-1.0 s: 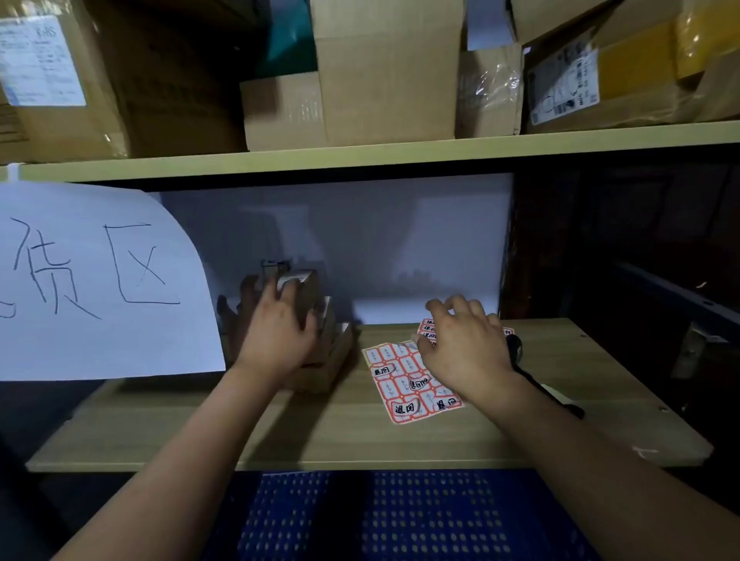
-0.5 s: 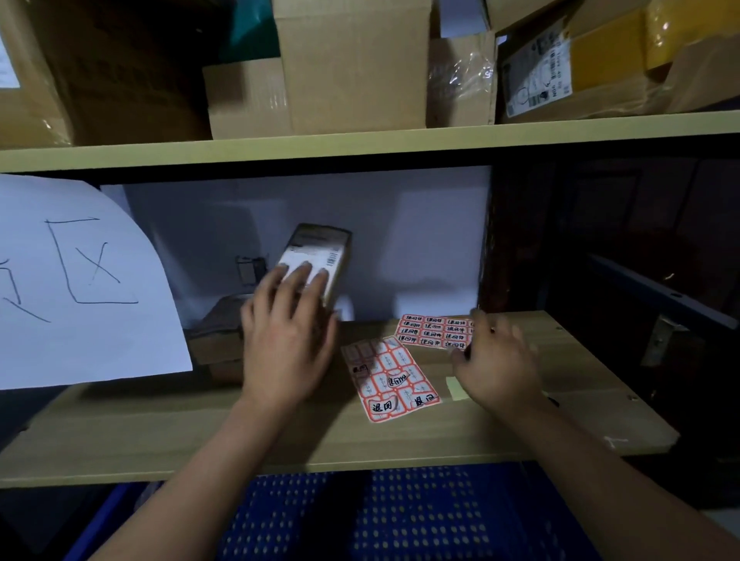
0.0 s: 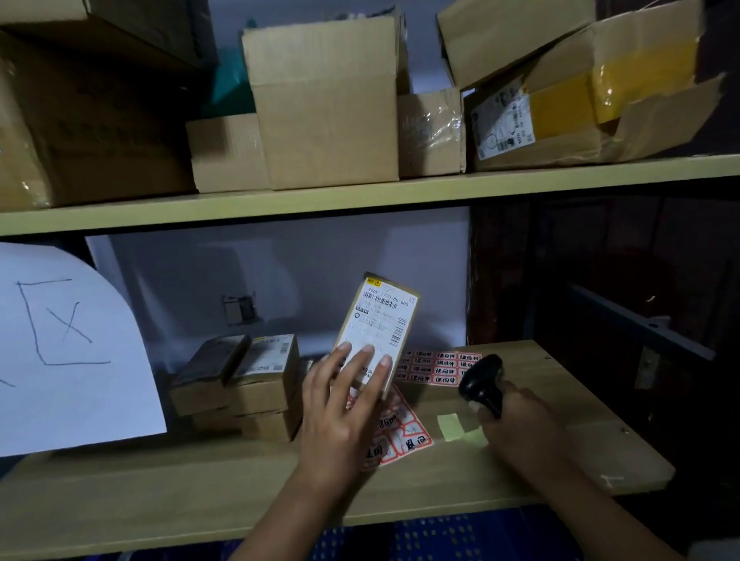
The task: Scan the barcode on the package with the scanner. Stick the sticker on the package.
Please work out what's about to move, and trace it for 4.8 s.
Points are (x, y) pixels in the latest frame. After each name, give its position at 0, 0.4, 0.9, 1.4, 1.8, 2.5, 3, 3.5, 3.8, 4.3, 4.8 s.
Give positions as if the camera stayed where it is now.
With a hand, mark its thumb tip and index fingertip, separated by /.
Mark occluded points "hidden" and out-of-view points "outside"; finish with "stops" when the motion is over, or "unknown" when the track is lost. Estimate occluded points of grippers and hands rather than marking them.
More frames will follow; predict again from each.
small cardboard package with white label: (375, 335) (366, 310) (357, 319) (363, 331) (363, 354) (322, 368) (322, 370) (335, 382) (332, 379) (343, 363) (342, 355)
black handheld barcode scanner: (490, 391) (458, 341) (413, 339) (441, 358) (496, 389) (502, 393) (506, 400) (510, 408) stops
red-bordered handwritten sticker: (388, 421) (388, 421) (388, 421) (388, 421) (388, 421) (388, 421) (388, 421) (385, 420) (392, 385) (353, 376) (347, 364)
left hand: (384, 404)/(375, 356) (371, 364)/(377, 337) (368, 371)/(373, 345) (375, 386)/(369, 351) (382, 403)/(369, 367) (345, 415)/(328, 380) (346, 420)/(327, 385) (357, 431)/(341, 395) (356, 428)/(341, 393) (364, 418)/(355, 386) (359, 413)/(341, 376)
right hand: (480, 405)/(490, 401) (471, 314)/(436, 340) (427, 300)/(396, 346) (433, 377)/(450, 354) (485, 405)/(505, 371) (489, 402)/(508, 373) (437, 383)/(435, 368) (388, 417)/(382, 421) (396, 374)/(394, 378) (345, 375)/(353, 353) (351, 368)/(379, 339)

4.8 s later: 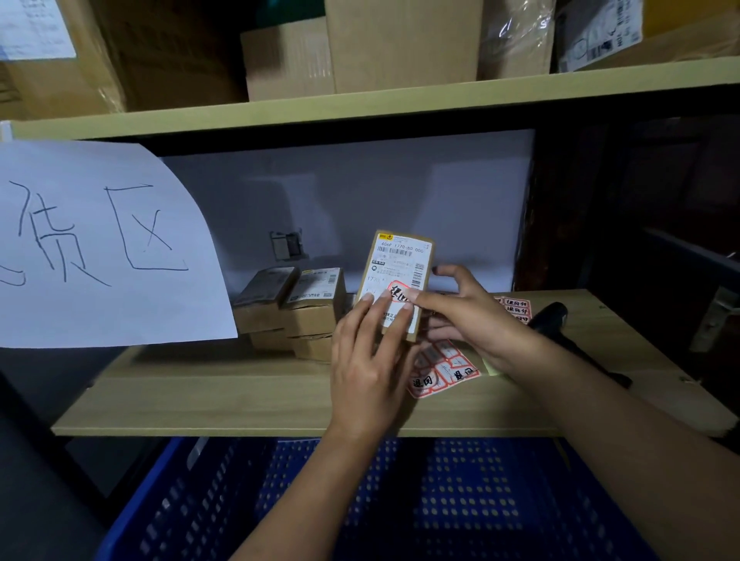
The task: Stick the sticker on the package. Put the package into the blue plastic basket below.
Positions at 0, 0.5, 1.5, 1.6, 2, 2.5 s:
small cardboard package with white label: (394, 283) (393, 288) (404, 509) (406, 507) (406, 514) (418, 528)
red-bordered handwritten sticker: (400, 293) (404, 303) (410, 488) (411, 482) hidden hidden
left hand: (409, 340)/(393, 303) (402, 342)/(381, 291) outside/(405, 489) (406, 549)/(411, 478) (386, 516)/(399, 502) (401, 517)/(403, 504)
right hand: (405, 295)/(430, 272) (412, 304)/(423, 276) (424, 481)/(422, 457) (424, 486)/(418, 470) (412, 499)/(408, 495) (406, 517)/(401, 513)

